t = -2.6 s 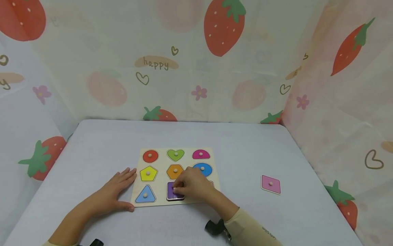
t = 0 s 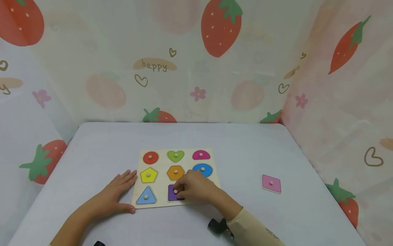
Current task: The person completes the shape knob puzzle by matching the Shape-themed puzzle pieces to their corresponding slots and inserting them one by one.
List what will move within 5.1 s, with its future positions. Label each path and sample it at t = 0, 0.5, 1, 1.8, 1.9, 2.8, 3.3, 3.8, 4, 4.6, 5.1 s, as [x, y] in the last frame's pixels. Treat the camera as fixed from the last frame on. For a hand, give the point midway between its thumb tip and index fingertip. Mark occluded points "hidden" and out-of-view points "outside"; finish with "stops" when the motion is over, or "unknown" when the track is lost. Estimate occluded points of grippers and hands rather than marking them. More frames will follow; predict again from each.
pink rectangle puzzle piece: [271, 184] [271, 184] [271, 184] [271, 184] [271, 184] [272, 183] [272, 183] [271, 183] [272, 183] [266, 178] [252, 173]
right hand: [174, 189] [179, 189] [202, 176] [249, 170] [254, 170] [263, 177] [261, 178] [262, 179] [262, 179] [257, 173] [244, 169]

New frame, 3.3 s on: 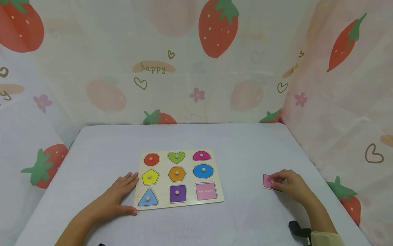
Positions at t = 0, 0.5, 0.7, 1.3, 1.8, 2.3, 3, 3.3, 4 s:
pink rectangle puzzle piece: [273, 182] [272, 182] [273, 182] [267, 177] [252, 172] [235, 169] [215, 175] [212, 179] [206, 188]
right hand: [262, 177] [263, 178] [263, 178] [258, 173] [245, 169] [229, 166] [210, 171] [207, 175] [202, 184]

